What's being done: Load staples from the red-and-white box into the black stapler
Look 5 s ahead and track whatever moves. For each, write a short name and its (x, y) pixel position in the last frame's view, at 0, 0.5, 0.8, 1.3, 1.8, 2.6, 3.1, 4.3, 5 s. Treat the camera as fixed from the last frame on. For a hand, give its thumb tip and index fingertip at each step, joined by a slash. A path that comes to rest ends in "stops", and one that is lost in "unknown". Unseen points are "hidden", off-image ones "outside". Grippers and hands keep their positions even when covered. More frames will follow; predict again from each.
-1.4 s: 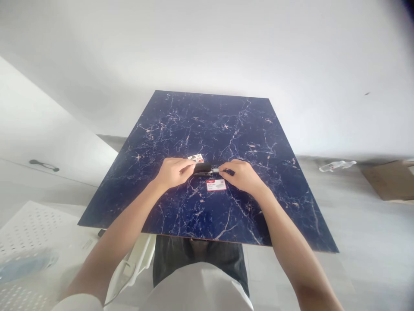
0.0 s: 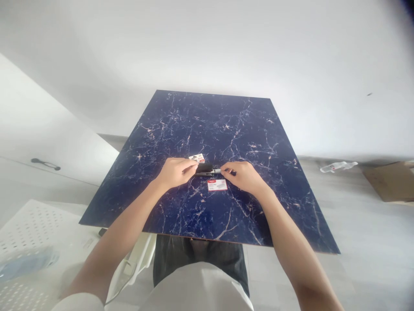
black stapler with orange button: (203, 169) (203, 169) (203, 169) (202, 169) (202, 169) (198, 169) (197, 168) (211, 165) (211, 165)
red-and-white staple box: (217, 185) (217, 185) (217, 185) (217, 185) (217, 185) (217, 185) (217, 185) (217, 194) (199, 198)
left hand: (195, 166)/(197, 167) (195, 166)/(197, 167) (196, 166)/(197, 167) (194, 167)/(196, 164) (191, 167)/(196, 162) (188, 174)/(192, 169) (187, 174)/(193, 165) (185, 184)/(194, 170) (189, 199)/(196, 186)
right hand: (224, 171)/(221, 172) (224, 171)/(220, 172) (223, 172)/(219, 174) (228, 171)/(221, 170) (228, 173)/(219, 169) (218, 181)/(214, 174) (212, 183)/(210, 152) (221, 184)/(222, 180) (201, 208)/(200, 196)

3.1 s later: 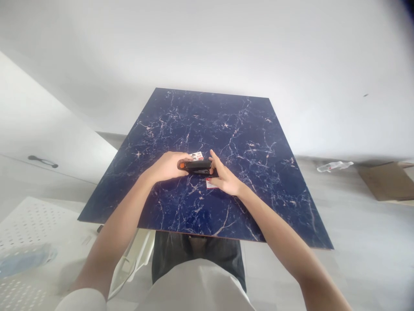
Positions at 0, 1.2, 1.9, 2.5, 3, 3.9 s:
black stapler with orange button: (196, 166) (210, 163) stops
red-and-white staple box: (211, 184) (215, 191) (198, 194) (193, 175) (199, 172) (198, 173)
red-and-white staple box: hidden (184, 175) (187, 181) (192, 184) (199, 181) (199, 181)
left hand: (186, 172)/(192, 163) (184, 182)/(193, 168) (188, 196)/(194, 184) (189, 185)/(196, 177) (198, 182)/(203, 168) (197, 183)/(200, 174)
right hand: (211, 180)/(209, 151) (219, 181)/(221, 177) (200, 205)/(199, 193) (207, 180)/(204, 167) (213, 180)/(203, 166) (212, 183)/(203, 170)

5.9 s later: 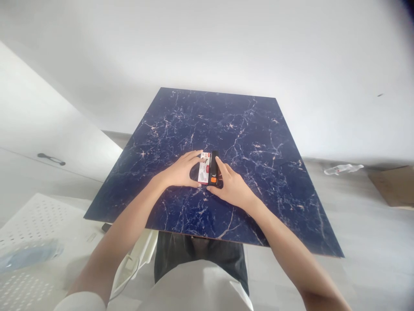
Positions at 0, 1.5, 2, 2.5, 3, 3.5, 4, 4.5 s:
black stapler with orange button: (214, 168) (297, 150) stops
red-and-white staple box: (204, 175) (283, 154) stops
red-and-white staple box: (203, 184) (278, 158) (279, 162) stops
small white box with a black picture: (206, 158) (281, 142) stops
left hand: (200, 185)/(206, 160) (281, 168)/(281, 138) (219, 159)/(220, 146) (217, 171)/(215, 151) stops
right hand: (212, 185)/(215, 155) (290, 161)/(302, 142) (218, 169)/(223, 143) (204, 182)/(210, 151) stops

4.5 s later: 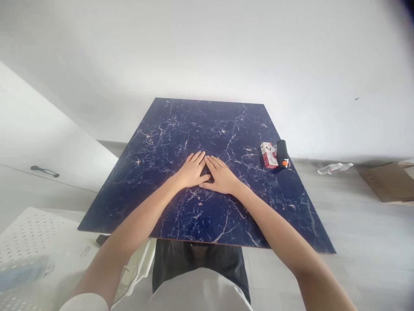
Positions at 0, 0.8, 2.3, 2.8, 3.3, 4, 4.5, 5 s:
black stapler with orange button: (283, 155) (283, 155) (212, 144) (157, 157) stops
red-and-white staple box: (271, 160) (271, 160) (202, 158) (147, 167) stops
red-and-white staple box: (268, 164) (268, 164) (201, 166) (142, 175) (139, 176) stops
small white box with a black picture: (267, 148) (267, 148) (199, 145) (146, 153) stops
left hand: (210, 176)/(208, 157) (210, 176)/(209, 157) (194, 155)/(199, 154) (192, 163)/(196, 162) (194, 159)/(200, 151) (215, 184)/(219, 162) (214, 184)/(219, 165) (215, 184)/(220, 166)
right hand: (200, 186)/(203, 157) (199, 186)/(203, 157) (208, 150)/(213, 153) (157, 157)/(158, 146) unknown

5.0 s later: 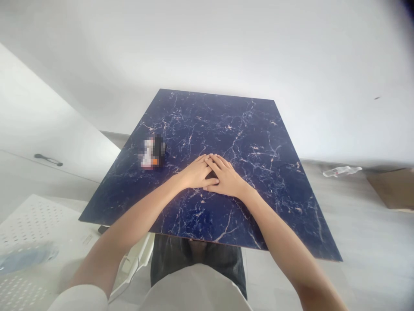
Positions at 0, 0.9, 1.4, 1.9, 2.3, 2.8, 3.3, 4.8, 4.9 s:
black stapler with orange button: (157, 151) (157, 151) (157, 150) (193, 159) (201, 167) (195, 169) (195, 169) (200, 170) (200, 169)
red-and-white staple box: (146, 161) (146, 161) (163, 161) (180, 160) (195, 160) (190, 161) (187, 155) (205, 205) (205, 205)
small white box with a black picture: (149, 145) (149, 145) (171, 149) (198, 153) (204, 159) (207, 159) stops
left hand: (219, 182)/(224, 164) (217, 172)/(220, 167) (167, 145)/(155, 142) (195, 163)/(199, 149) (203, 174)/(208, 152) (189, 159)/(193, 154) (190, 157)/(191, 152) (185, 174)/(189, 169) (185, 173)/(189, 168)
right hand: (205, 188)/(205, 158) (205, 184)/(206, 156) (204, 178)/(204, 163) (207, 173)/(207, 157) (211, 172)/(211, 167) (208, 174)/(210, 173) (209, 173)/(212, 174) (222, 173)/(220, 170) (222, 174)/(219, 170)

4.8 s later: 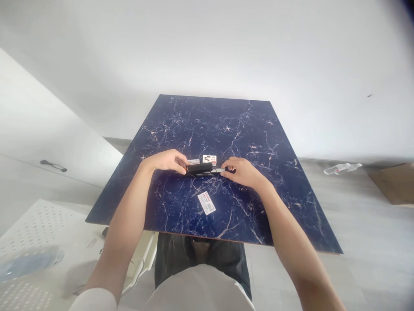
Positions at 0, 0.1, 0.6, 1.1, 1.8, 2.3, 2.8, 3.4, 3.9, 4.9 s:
left hand: (186, 174)/(190, 169) (186, 173)/(190, 168) (187, 174)/(190, 169) (193, 169)/(197, 163) (201, 180)/(209, 167) (198, 177)/(204, 164) (190, 173)/(196, 165) stops
right hand: (221, 172)/(220, 169) (222, 173)/(218, 169) (221, 170)/(219, 169) (227, 166)/(222, 163) (224, 166)/(218, 160) (220, 168)/(214, 159) (226, 171)/(222, 161) (224, 169)/(220, 170) (222, 171)/(217, 173) (222, 171)/(217, 174)

